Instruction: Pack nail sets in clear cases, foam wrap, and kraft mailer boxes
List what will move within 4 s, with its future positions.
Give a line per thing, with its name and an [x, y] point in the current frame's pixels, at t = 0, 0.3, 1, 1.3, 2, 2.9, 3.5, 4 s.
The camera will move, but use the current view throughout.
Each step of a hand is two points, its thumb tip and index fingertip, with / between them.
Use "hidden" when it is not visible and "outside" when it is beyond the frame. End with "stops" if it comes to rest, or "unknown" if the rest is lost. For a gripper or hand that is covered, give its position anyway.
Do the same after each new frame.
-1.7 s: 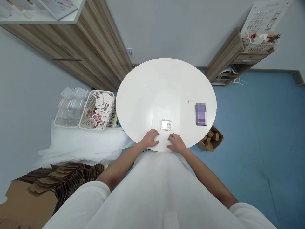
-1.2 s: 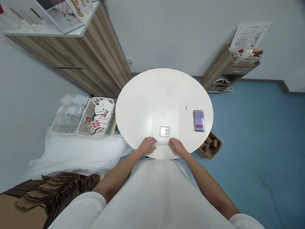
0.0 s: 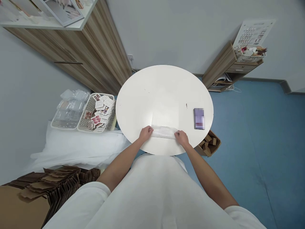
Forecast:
clear plastic nail case: [165, 132] [165, 132] [165, 132] [165, 132] [162, 143] hidden hidden hidden
white foam wrap sheet: [165, 125] [165, 125] [164, 125] [164, 125] [163, 131] [162, 124] stops
left hand: [152, 130]/[152, 132] [152, 131]/[152, 132] [155, 132]/[161, 130] [158, 137]/[162, 132] [159, 148]/[161, 141] [155, 133]/[152, 134] [152, 133]/[149, 133] [160, 140]/[161, 131]
right hand: [176, 134]/[177, 137] [176, 134]/[176, 136] [172, 136]/[167, 134] [168, 141]/[167, 135] [167, 148]/[165, 143] [168, 131]/[167, 130] [175, 130]/[174, 127] [166, 139]/[165, 133]

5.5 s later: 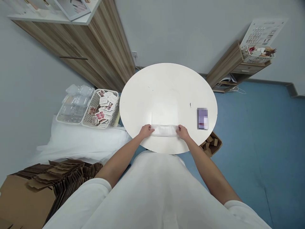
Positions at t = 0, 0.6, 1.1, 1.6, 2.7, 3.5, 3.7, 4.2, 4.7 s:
left hand: [154, 130]/[151, 131] [161, 137]/[163, 130] [161, 140]/[161, 136] [156, 131]/[157, 129] [159, 136]/[161, 128] [155, 128]/[154, 130] [153, 128]/[150, 130] [157, 130]/[158, 126] [161, 139]/[166, 132]
right hand: [178, 131]/[176, 129] [168, 137]/[165, 131] [169, 142]/[167, 137] [168, 129]/[168, 129] [168, 137]/[165, 129] [170, 128]/[169, 128] [172, 128]/[172, 127] [175, 133]/[180, 126] [172, 131]/[175, 126]

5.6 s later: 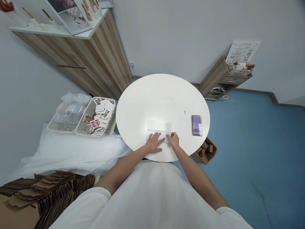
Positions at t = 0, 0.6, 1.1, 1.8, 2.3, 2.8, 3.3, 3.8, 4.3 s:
left hand: [162, 150]/[165, 139] [163, 151]/[167, 140] [153, 141]/[148, 135] [153, 138]/[150, 138] [157, 142]/[156, 140] [156, 141]/[158, 141] [157, 145]/[159, 138] [158, 146]/[158, 141] [155, 141]/[153, 138]
right hand: [168, 135]/[170, 135] [169, 141]/[166, 139] [164, 145]/[164, 135] [163, 145]/[161, 135] [159, 147]/[158, 137] [159, 142]/[159, 137] [159, 147]/[159, 136] [160, 151]/[157, 144] [160, 136]/[160, 132]

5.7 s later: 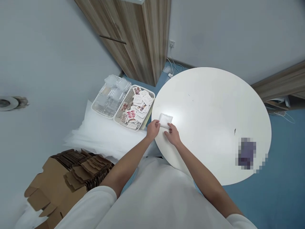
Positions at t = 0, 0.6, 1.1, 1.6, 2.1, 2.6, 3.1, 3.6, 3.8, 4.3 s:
white foam wrap sheet: [165, 121] [162, 111] stops
kraft mailer box: [53, 188] [53, 188] [53, 188] [53, 188] [53, 188] [60, 191] [58, 184] [92, 169] [112, 159] [193, 145]
left hand: [160, 124]/[160, 122] [157, 119]/[157, 111] [157, 123]/[154, 114] [146, 160]/[143, 152] [103, 203]/[103, 195] [69, 217]/[62, 205] [63, 221]/[74, 207] [74, 196]/[52, 190] [90, 185]/[71, 176] [168, 152]/[163, 137]
right hand: [166, 132]/[168, 124] [161, 123]/[165, 114] [167, 130]/[172, 119] outside [69, 228]/[66, 222] [77, 179]/[77, 175] [69, 190]/[69, 174] [103, 180]/[101, 161] [136, 168]/[134, 153] [223, 164]/[216, 155]

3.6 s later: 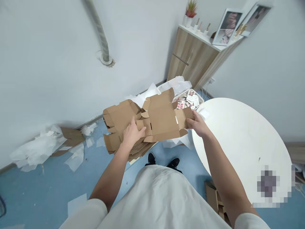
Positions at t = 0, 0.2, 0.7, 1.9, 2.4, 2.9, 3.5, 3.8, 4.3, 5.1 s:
kraft mailer box: [163, 118] [177, 119] [230, 142] [228, 152] [225, 151] [227, 151] [228, 152] [227, 151] [223, 149] [223, 150]
left hand: [145, 128]/[135, 117] [158, 126]/[152, 114] [215, 137]/[213, 124] [215, 160]/[221, 154] [214, 157]/[217, 156] [216, 158]/[228, 147] [216, 158]/[226, 146] [217, 159]/[227, 147] [208, 147]/[207, 137] [221, 150]/[214, 145]
right hand: [187, 120]/[186, 111] [206, 126]/[205, 118] [259, 164]/[251, 158] [250, 165]/[252, 164] [243, 158]/[240, 157] [245, 161]/[240, 159] [239, 168]/[249, 161] [226, 171]/[236, 155] [224, 167]/[235, 154] [220, 165]/[232, 153]

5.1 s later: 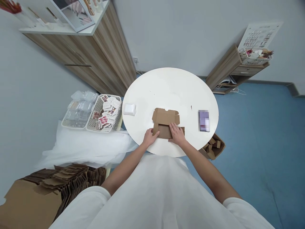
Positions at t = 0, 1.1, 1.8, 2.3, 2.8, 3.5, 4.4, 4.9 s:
left hand: [158, 132]/[155, 130] [153, 134]/[152, 135] [157, 136]/[152, 124] [158, 140]/[156, 121] [159, 140]/[158, 122] [160, 141]/[158, 122] [157, 134]/[158, 130] [160, 134]/[160, 131]
right hand: [168, 141]/[169, 124] [168, 145]/[167, 126] [169, 142]/[167, 123] [167, 141]/[167, 123] [183, 131]/[183, 129] [177, 131]/[178, 128] [177, 132]/[178, 130] [179, 134]/[180, 134]

